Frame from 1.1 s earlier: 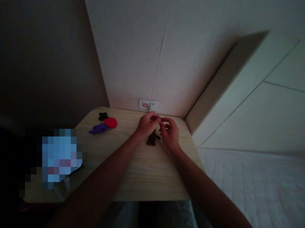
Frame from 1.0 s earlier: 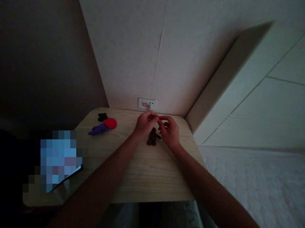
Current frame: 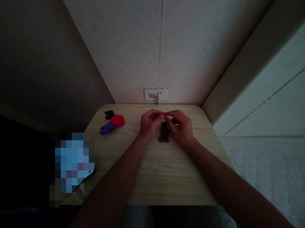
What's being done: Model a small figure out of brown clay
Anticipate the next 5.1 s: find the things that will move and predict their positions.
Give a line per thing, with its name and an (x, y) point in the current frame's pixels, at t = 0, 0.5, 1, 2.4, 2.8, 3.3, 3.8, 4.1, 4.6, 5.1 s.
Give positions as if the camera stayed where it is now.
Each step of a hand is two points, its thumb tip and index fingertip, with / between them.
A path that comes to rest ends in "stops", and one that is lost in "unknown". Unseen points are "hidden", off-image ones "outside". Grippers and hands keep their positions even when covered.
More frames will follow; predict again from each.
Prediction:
small brown clay piece: (164, 115) (165, 114) (167, 115) (167, 115) (169, 116) (169, 117) (176, 117) (172, 119) (171, 117) (169, 118)
left hand: (166, 115)/(163, 115) (166, 115)/(163, 112) (169, 118)/(165, 114) (167, 115)/(163, 114) (171, 118)/(167, 114) (169, 116)/(168, 113) (153, 110)/(151, 111) (155, 110)/(152, 111) (173, 116)/(171, 114) (170, 114)/(171, 115)
right hand: (166, 117)/(162, 115) (167, 119)/(161, 114) (168, 118)/(164, 117) (169, 120)/(164, 114) (170, 119)/(168, 113) (171, 116)/(171, 117) (171, 117)/(173, 116) (168, 119)/(170, 118) (170, 118)/(168, 120) (170, 119)/(168, 120)

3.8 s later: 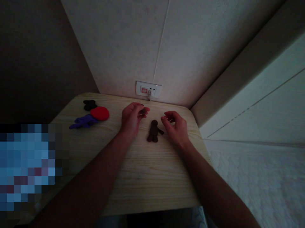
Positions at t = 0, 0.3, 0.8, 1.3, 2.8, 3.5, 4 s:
brown clay figure: (153, 132) (153, 132) (153, 132) (153, 132) (153, 132) (155, 129) (169, 112)
small brown clay piece: (166, 117) (162, 118) (162, 116) (160, 117) (151, 106) (144, 103) (156, 110)
left hand: (144, 106)/(141, 107) (146, 107)/(143, 107) (165, 116)/(162, 113) (162, 113)/(163, 114) (152, 108)/(153, 102) (144, 102)/(146, 105) (157, 110)/(157, 110)
right hand: (162, 116)/(163, 115) (158, 118)/(160, 117) (161, 118)/(158, 119) (161, 119)/(158, 119) (168, 113)/(168, 117) (152, 130)/(159, 128) (168, 113)/(171, 110)

